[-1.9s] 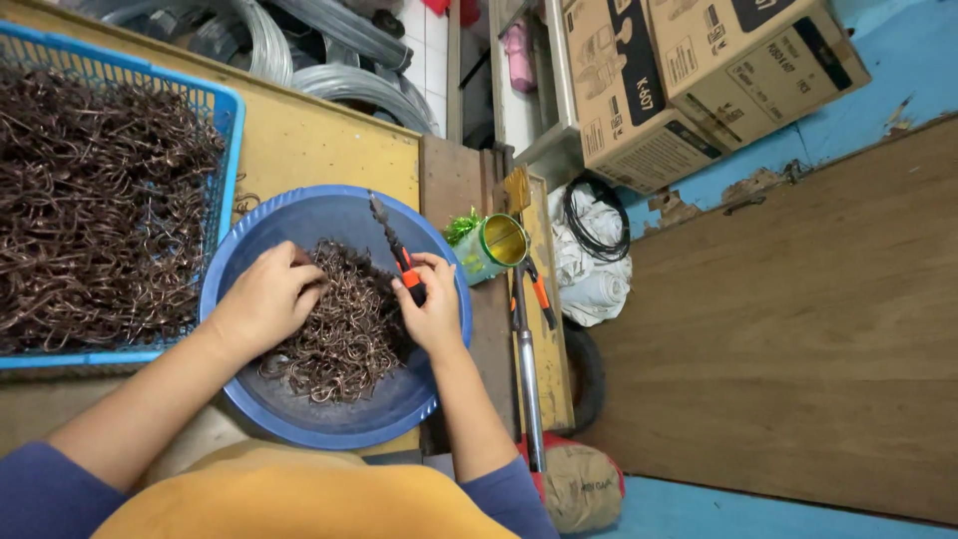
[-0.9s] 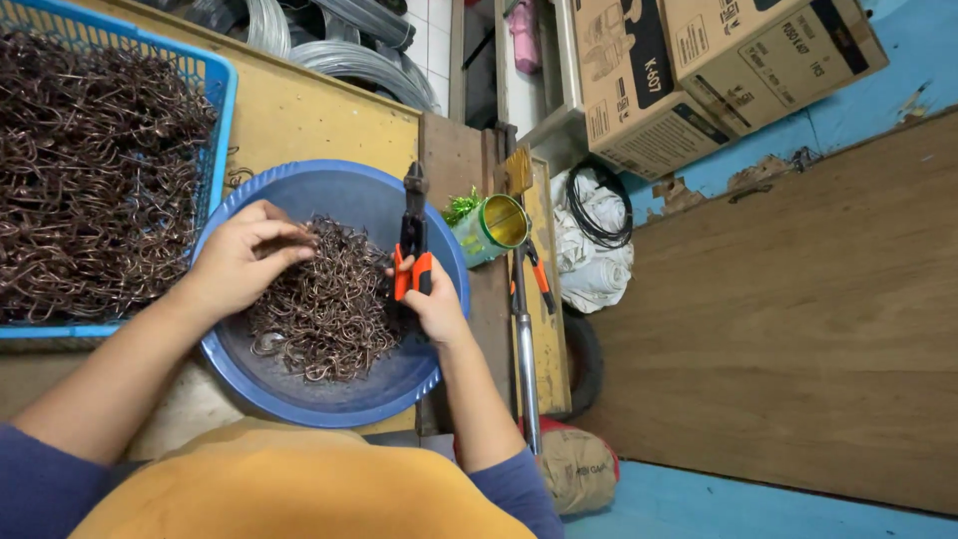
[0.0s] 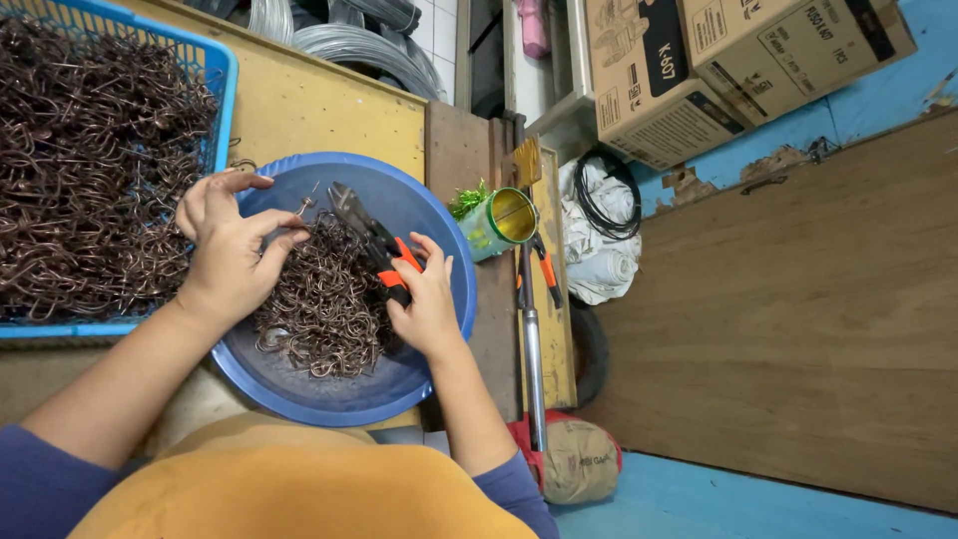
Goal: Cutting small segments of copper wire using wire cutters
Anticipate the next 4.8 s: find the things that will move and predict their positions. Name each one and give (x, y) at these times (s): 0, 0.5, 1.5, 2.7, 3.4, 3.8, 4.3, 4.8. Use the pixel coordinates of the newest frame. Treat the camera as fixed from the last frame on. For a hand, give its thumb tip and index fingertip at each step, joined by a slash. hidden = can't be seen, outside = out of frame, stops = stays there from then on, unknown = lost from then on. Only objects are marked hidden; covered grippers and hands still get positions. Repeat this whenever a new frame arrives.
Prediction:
left hand: (304, 229)/(295, 221) (307, 232)/(298, 224) (306, 236)/(297, 227) (309, 235)/(305, 229) (311, 235)/(305, 228) (311, 239)/(307, 233) (313, 244)/(308, 240) (314, 247)/(311, 243)
right hand: (396, 299)/(392, 268) (394, 303)/(387, 274) (392, 299)/(385, 274) (389, 303)/(382, 283) (390, 302)/(387, 288) (389, 302)/(387, 289) (390, 300)/(392, 289) (396, 298)/(395, 282)

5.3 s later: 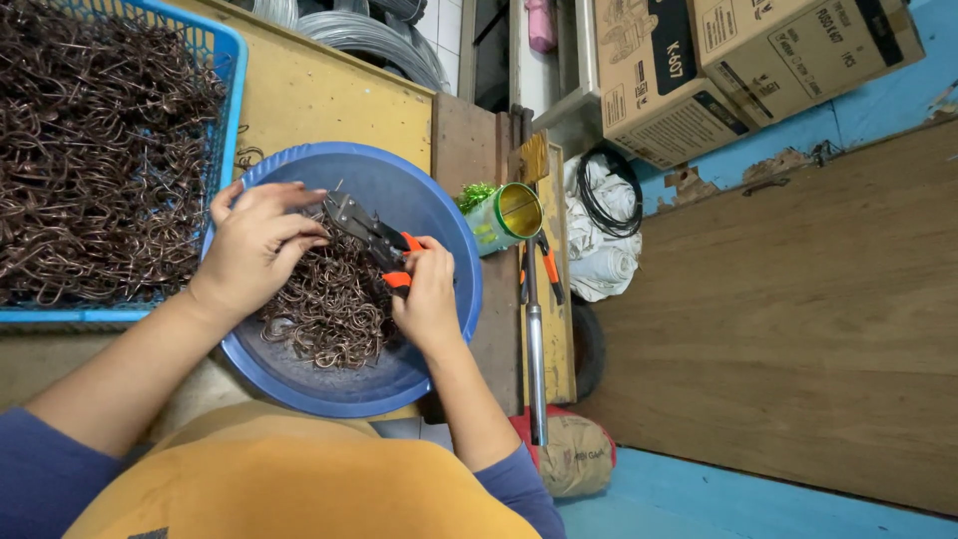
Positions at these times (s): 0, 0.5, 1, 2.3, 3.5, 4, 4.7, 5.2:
orange-handled wire cutters: (382, 243) (380, 248) (375, 249) (374, 250) (364, 250) (380, 246) (424, 241) (400, 246)
bent copper wire piece: (331, 211) (333, 216) (328, 215) (326, 220) (327, 227) (315, 199) (287, 213) hidden
left hand: (323, 238)/(323, 235) (331, 238)/(323, 241) (330, 236)/(319, 232) (327, 238)/(317, 231) (325, 241)/(316, 236) (312, 232)/(307, 234) (283, 230)/(288, 200) (161, 218)/(121, 201)
right hand: (404, 281)/(410, 271) (392, 291)/(404, 240) (387, 297)/(393, 263) (355, 285)/(387, 245) (374, 288)/(386, 273) (389, 280)/(403, 262) (401, 254)/(410, 229) (385, 259)/(386, 250)

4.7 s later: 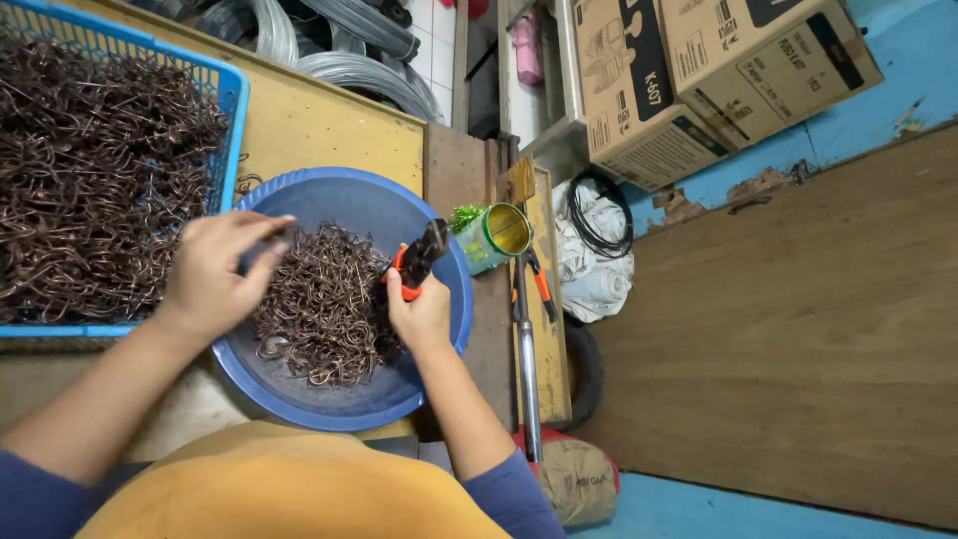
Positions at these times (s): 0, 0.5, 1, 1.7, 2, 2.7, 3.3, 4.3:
orange-handled wire cutters: (416, 260) (393, 265) (368, 274) (360, 283) (361, 281) (364, 283) (381, 268) (386, 260)
bent copper wire piece: hidden hidden hidden hidden hidden (35, 182) (82, 186) (320, 252)
left hand: (282, 251)/(286, 223) (166, 244)/(129, 229) (175, 268)/(156, 250) (98, 210)/(112, 196) (62, 183)/(70, 167) (54, 184)/(41, 163) (72, 174)/(97, 170) (320, 250)/(315, 237)
right hand: (394, 273)/(403, 249) (379, 279)/(380, 270) (380, 297)/(373, 272) (377, 305)/(372, 275) (379, 305)/(372, 273) (380, 308)/(371, 275) (385, 288)/(386, 263) (388, 284)/(395, 258)

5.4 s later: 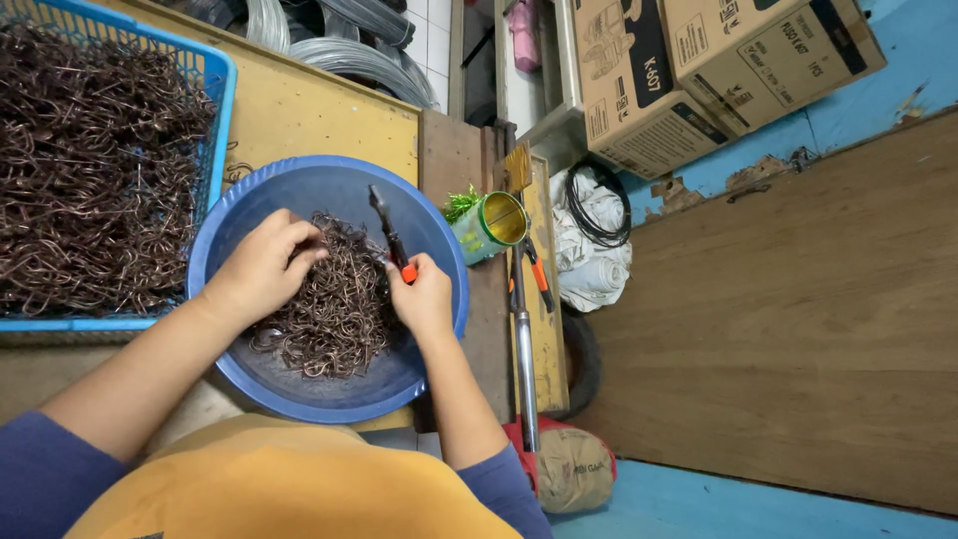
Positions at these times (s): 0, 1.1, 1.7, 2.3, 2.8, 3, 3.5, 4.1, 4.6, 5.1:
orange-handled wire cutters: (395, 246) (372, 250) (372, 257) (369, 256) (369, 259) (371, 261) (372, 262) (369, 262) stops
right hand: (389, 268)/(403, 274) (370, 284)/(377, 268) (370, 288)/(376, 274) (361, 293)/(380, 280) (358, 299)/(380, 283) (366, 302)/(404, 242) (372, 299)/(385, 258) (373, 294)/(382, 256) (350, 296)/(379, 268) (367, 299)/(374, 269)

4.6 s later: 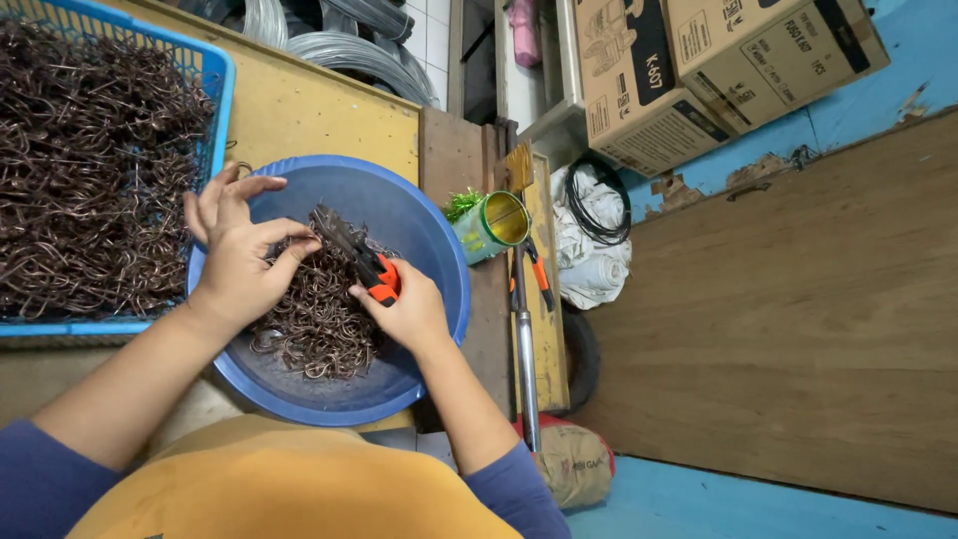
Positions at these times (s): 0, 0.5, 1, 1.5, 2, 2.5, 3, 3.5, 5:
orange-handled wire cutters: (367, 262) (364, 261) (367, 268) (363, 268) (358, 267) (420, 271) (418, 267) (388, 282) (349, 302)
bent copper wire piece: (319, 229) (320, 233) (323, 241) (324, 241) (326, 246) (317, 229) (354, 277) hidden hidden
left hand: (317, 241)/(306, 236) (322, 243)/(310, 243) (324, 253)/(312, 248) (325, 255)/(315, 250) (329, 259)/(319, 251) (320, 247)/(312, 245) (348, 290)/(354, 272) (118, 213)/(73, 161) (91, 254)/(94, 215)
right hand: (352, 294)/(380, 265) (369, 297)/(375, 267) (347, 295)/(377, 267) (354, 297)/(372, 277) (356, 293)/(373, 277) (405, 270)/(420, 258) (406, 280)/(417, 231) (391, 297)/(392, 232) (376, 309)/(367, 257)

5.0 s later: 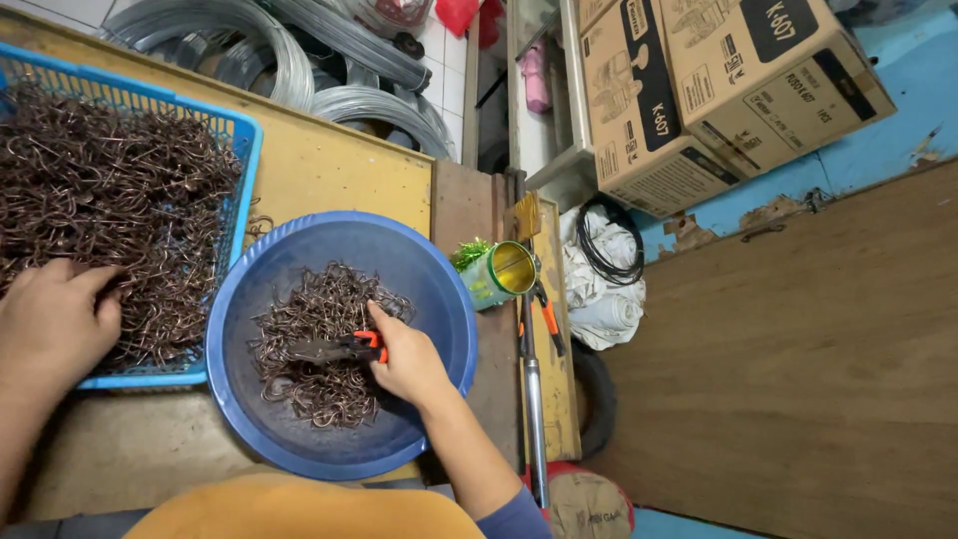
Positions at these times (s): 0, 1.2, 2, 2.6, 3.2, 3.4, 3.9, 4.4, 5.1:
orange-handled wire cutters: (350, 349) (354, 349) (360, 350) (420, 306) (404, 313) (404, 314) (395, 321) (393, 318) (397, 307)
bent copper wire piece: hidden (135, 276) (132, 269) (255, 269) (324, 303) (316, 306) (323, 301) (321, 298) (329, 285)
left hand: (111, 301)/(117, 265) (124, 282)/(129, 268) (126, 276)/(123, 259) (253, 280)/(258, 269) (323, 312)/(326, 303) (329, 315)/(309, 293) (326, 307)/(318, 298) (325, 307)/(318, 297) (320, 312)/(321, 310)
right hand: (377, 356)/(370, 304) (381, 352)/(377, 300) (387, 357)/(380, 299) (409, 333)/(402, 326) (390, 345)/(388, 345) (391, 341)/(388, 342) (383, 360)/(390, 343) (375, 350)/(391, 357) (389, 344)/(400, 329)

